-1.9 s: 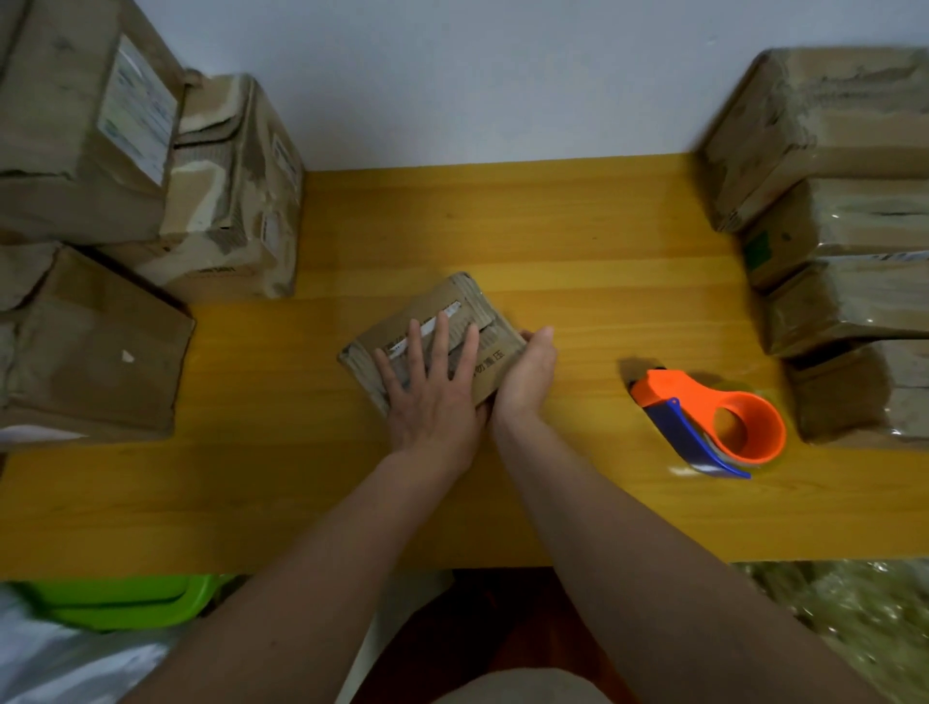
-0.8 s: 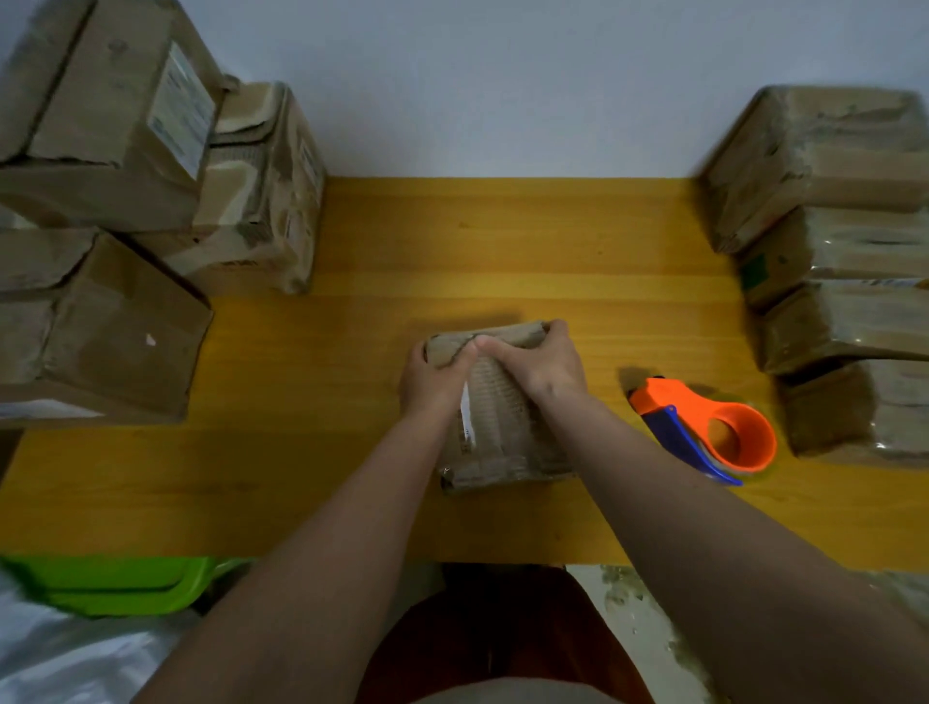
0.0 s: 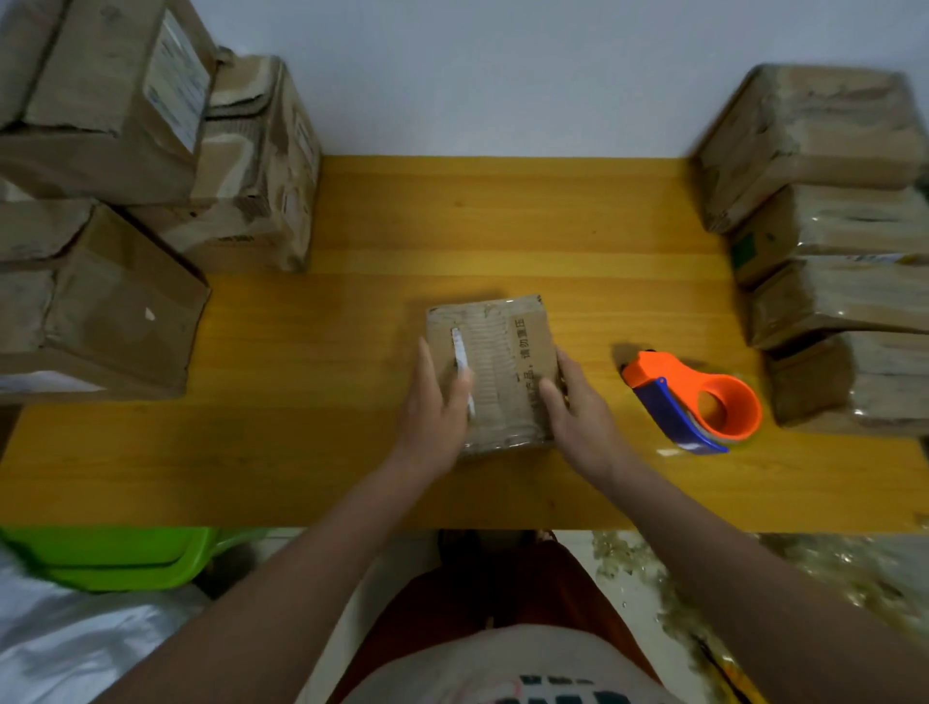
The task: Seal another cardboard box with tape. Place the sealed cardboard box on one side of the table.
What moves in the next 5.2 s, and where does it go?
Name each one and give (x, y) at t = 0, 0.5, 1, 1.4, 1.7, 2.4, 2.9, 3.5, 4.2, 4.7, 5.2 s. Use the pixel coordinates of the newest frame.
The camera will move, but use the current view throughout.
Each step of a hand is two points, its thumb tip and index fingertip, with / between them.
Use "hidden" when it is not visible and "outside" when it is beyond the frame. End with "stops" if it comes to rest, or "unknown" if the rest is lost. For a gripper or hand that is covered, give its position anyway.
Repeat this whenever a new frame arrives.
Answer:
small cardboard box with white strip: (491, 375) (495, 371) (522, 322) (565, 287) (626, 223) (659, 180) (661, 170) stops
long cardboard box with serrated flaps: (84, 300) (84, 300) (84, 300) (84, 300) (84, 300) (84, 300) (84, 300) (69, 310) (124, 316) (243, 336) (444, 330)
left hand: (471, 364)/(423, 332) (453, 462)/(454, 389) (483, 378)/(488, 319) (557, 311)/(555, 289) (619, 226)/(644, 183) (562, 222)/(556, 175) (279, 299)/(256, 254) outside outside (101, 334)/(16, 345) (396, 326)/(321, 298)
right hand: (538, 381)/(547, 342) (549, 448)/(528, 399) (605, 357)/(569, 302) (653, 313)/(615, 263) (730, 217)/(692, 178) (675, 199)/(652, 137) (403, 272)/(357, 240) (104, 279)/(33, 212) (50, 286)/(66, 254) (218, 303)/(236, 277) (517, 311)/(541, 288)

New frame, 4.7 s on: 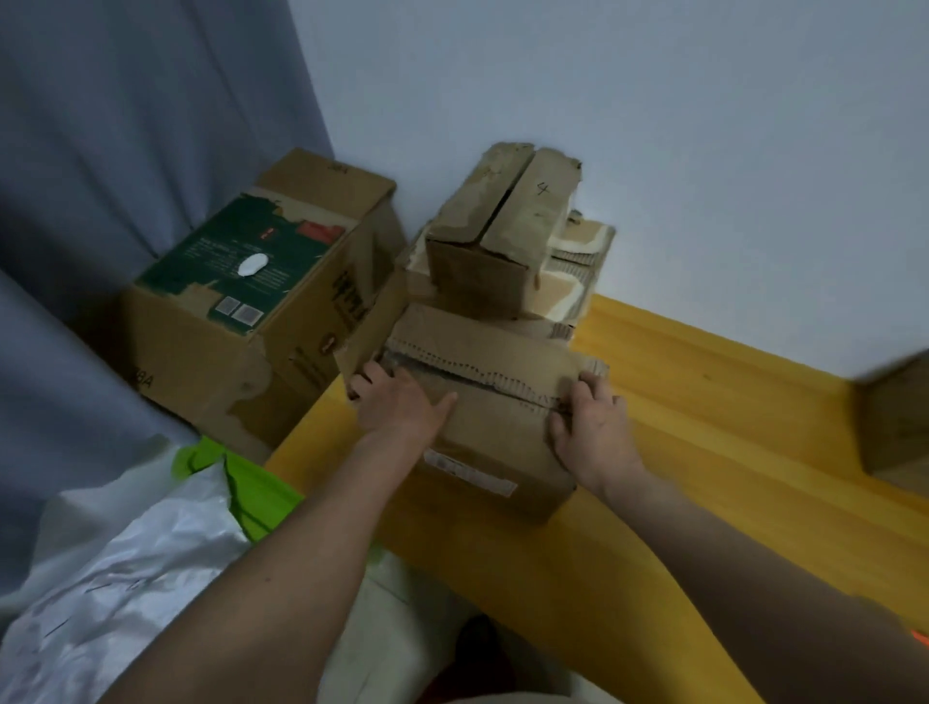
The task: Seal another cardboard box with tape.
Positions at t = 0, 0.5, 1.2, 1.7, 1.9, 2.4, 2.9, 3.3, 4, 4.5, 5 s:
long cardboard box with serrated flaps: (479, 406) (651, 482) (705, 495) (730, 513) (723, 512) (740, 506) (732, 509) (726, 511) (727, 504) (725, 528) (729, 521)
orange and blue tape dispenser: (920, 639) (920, 639) (920, 639) (920, 639) (920, 639) (920, 639) (920, 639) (920, 639) (920, 639) (920, 639) outside
left hand: (454, 390)/(392, 370) (691, 495)/(623, 437) (759, 494)/(744, 472) (801, 503)/(753, 530) (766, 548)/(733, 529) (724, 571)/(729, 441) (731, 618)/(725, 508) (700, 492)/(669, 433) (717, 562)/(701, 436) (776, 625)/(755, 479) outside/(925, 569)
right hand: (554, 410)/(565, 392) (831, 544)/(859, 531) (856, 563)/(862, 538) (867, 510)/(873, 537) (799, 532)/(792, 539) (821, 466)/(841, 398) (811, 487)/(822, 412) (830, 517)/(822, 500) (821, 477)/(853, 448) (826, 510)/(853, 479) outside

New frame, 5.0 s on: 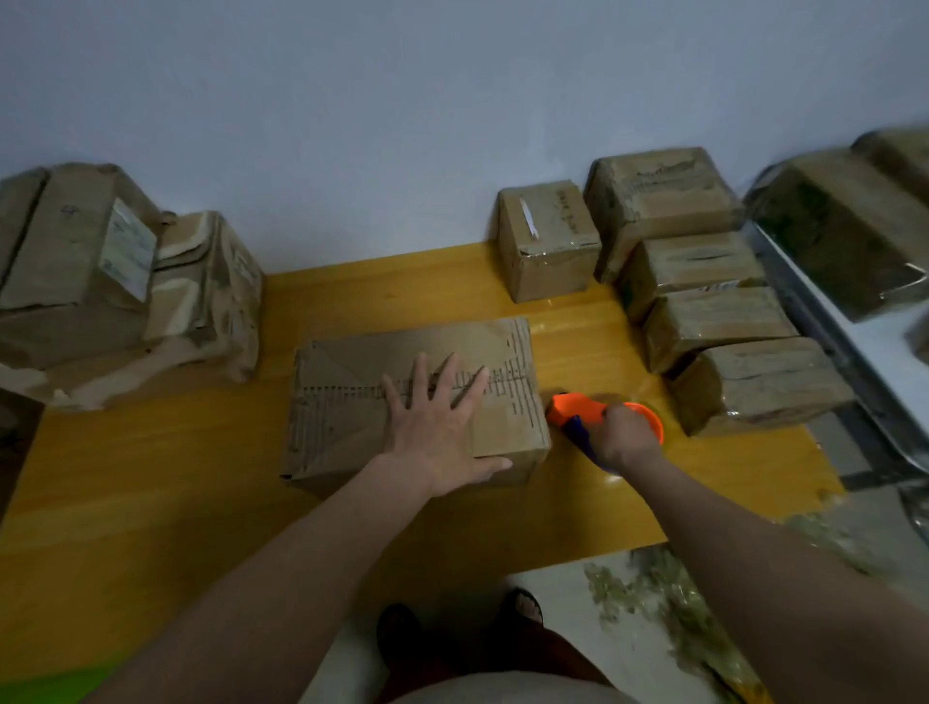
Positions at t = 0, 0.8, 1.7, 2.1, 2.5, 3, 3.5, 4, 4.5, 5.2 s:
long cardboard box with serrated flaps: (417, 406) (418, 413) (440, 417) (426, 417) (426, 417) (426, 417) (426, 417) (426, 417) (433, 414) (434, 412)
orange and blue tape dispenser: (602, 427) (589, 311) (394, 354) (366, 364) (365, 369) (372, 369) (340, 378) (334, 380) (338, 380) (423, 367)
left hand: (512, 462)/(485, 363) (535, 462)/(491, 366) (327, 381)/(318, 360) (338, 346)/(342, 351) (330, 341)/(344, 352) (291, 360)/(299, 364) (283, 387)/(296, 399) (296, 407)/(300, 392) (308, 375)/(313, 370) (365, 385)/(334, 343)
right hand: (595, 425)/(607, 429) (622, 288)/(622, 334) (443, 278)/(466, 332) (383, 325)/(427, 346) (394, 358)/(410, 367) (378, 371)/(412, 366) (328, 381)/(376, 370) (326, 383)/(374, 372) (336, 385)/(383, 377) (413, 373)/(467, 363)

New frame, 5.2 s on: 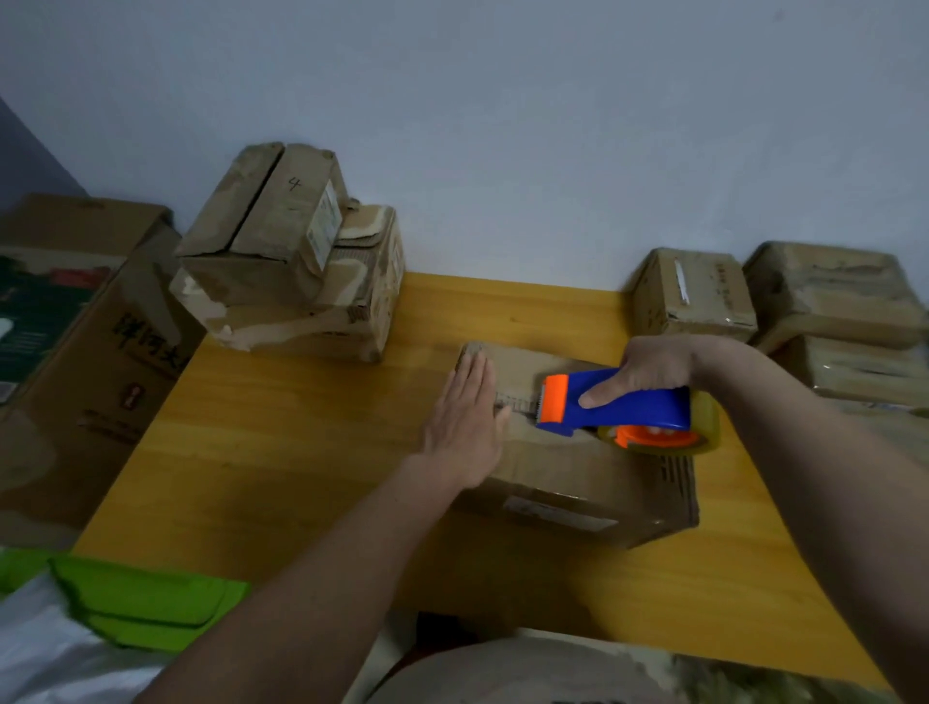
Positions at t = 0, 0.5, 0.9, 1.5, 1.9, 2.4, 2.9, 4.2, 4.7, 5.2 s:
long cardboard box with serrated flaps: (569, 447) (568, 446) (575, 445) (545, 434) (531, 429) (528, 425) (530, 425) (537, 432) (535, 431) (541, 436)
orange and blue tape dispenser: (624, 408) (650, 408) (751, 439) (701, 462) (692, 472) (701, 485) (770, 546) (762, 541) (725, 511) (712, 514)
left hand: (507, 401)/(487, 353) (520, 415)/(480, 363) (531, 421)/(486, 362) (509, 374)/(500, 335) (550, 417)/(559, 376) (583, 408)/(591, 370) (583, 413)/(590, 372) (662, 466)/(630, 398) (670, 479)/(618, 383) (626, 487)/(610, 426)
right hand: (582, 407)/(622, 410) (605, 401)/(641, 405) (707, 433)/(725, 426) (673, 448)/(686, 468) (668, 455)/(671, 480) (682, 467)/(679, 494) (750, 534)/(739, 563) (733, 529)/(765, 527) (705, 519)/(723, 523) (655, 463)/(665, 436)

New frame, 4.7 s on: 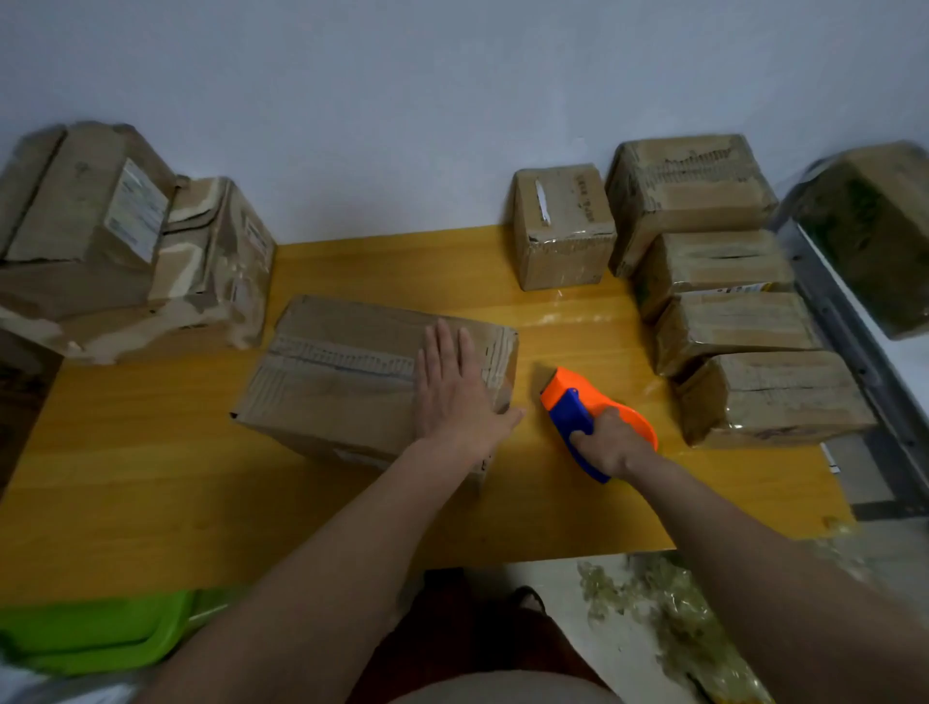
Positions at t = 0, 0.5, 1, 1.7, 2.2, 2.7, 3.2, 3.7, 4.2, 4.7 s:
long cardboard box with serrated flaps: (380, 386) (376, 390) (368, 391) (374, 396) (376, 396) (375, 392) (378, 391) (381, 393) (368, 365) (399, 334)
left hand: (523, 403)/(457, 320) (457, 423)/(447, 366) (429, 415)/(439, 362) (313, 394)/(284, 343) (283, 357)/(284, 369) (299, 330)/(266, 307) (294, 332)/(275, 291) (337, 329)/(297, 280) (439, 467)/(452, 375) (477, 420)/(472, 352)
right hand: (575, 432)/(596, 432) (493, 392)/(507, 364) (453, 379)/(483, 327) (394, 391)/(430, 341) (380, 396)/(391, 348) (377, 394)/(392, 348) (338, 417)/(351, 370) (465, 384)/(506, 352) (482, 361)/(496, 375) (557, 406)/(555, 408)

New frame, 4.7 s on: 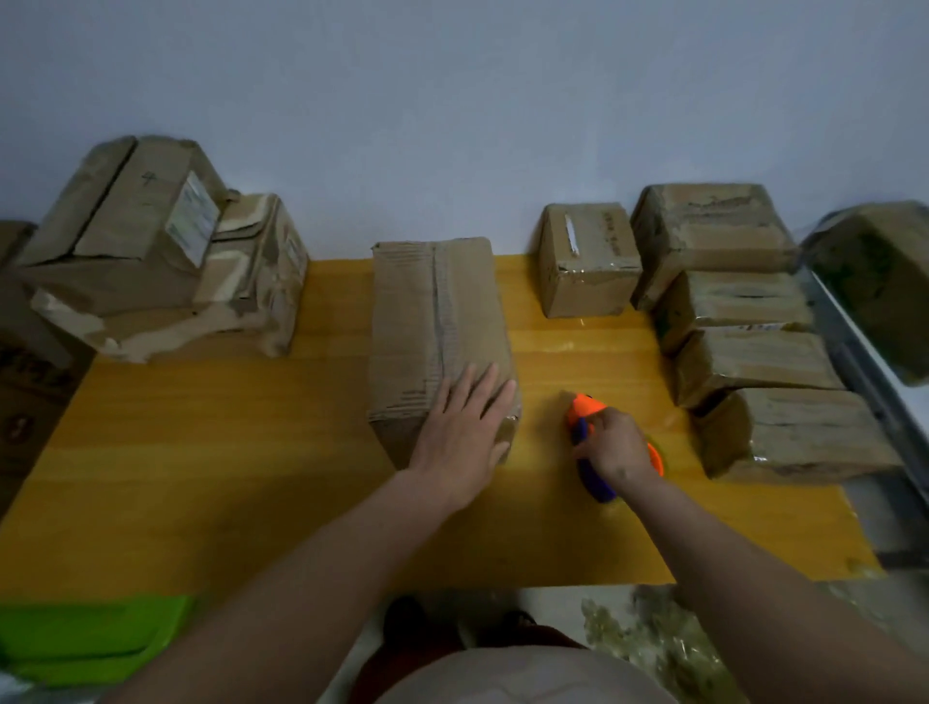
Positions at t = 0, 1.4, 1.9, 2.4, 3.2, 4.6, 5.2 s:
orange and blue tape dispenser: (610, 447) (596, 439) (571, 451) (559, 466) (563, 479) (511, 410) (605, 413)
left hand: (514, 436)/(513, 370) (552, 378)/(559, 391) (532, 407)/(533, 408) (521, 414)/(524, 419) (468, 406)/(470, 410) (356, 426)/(342, 432) (422, 461)/(405, 394)
right hand: (588, 430)/(585, 431) (605, 492)/(589, 466) (583, 508)/(564, 476) (573, 525)/(550, 492) (561, 505)/(562, 496) (457, 429)/(506, 407) (572, 438)/(604, 421)

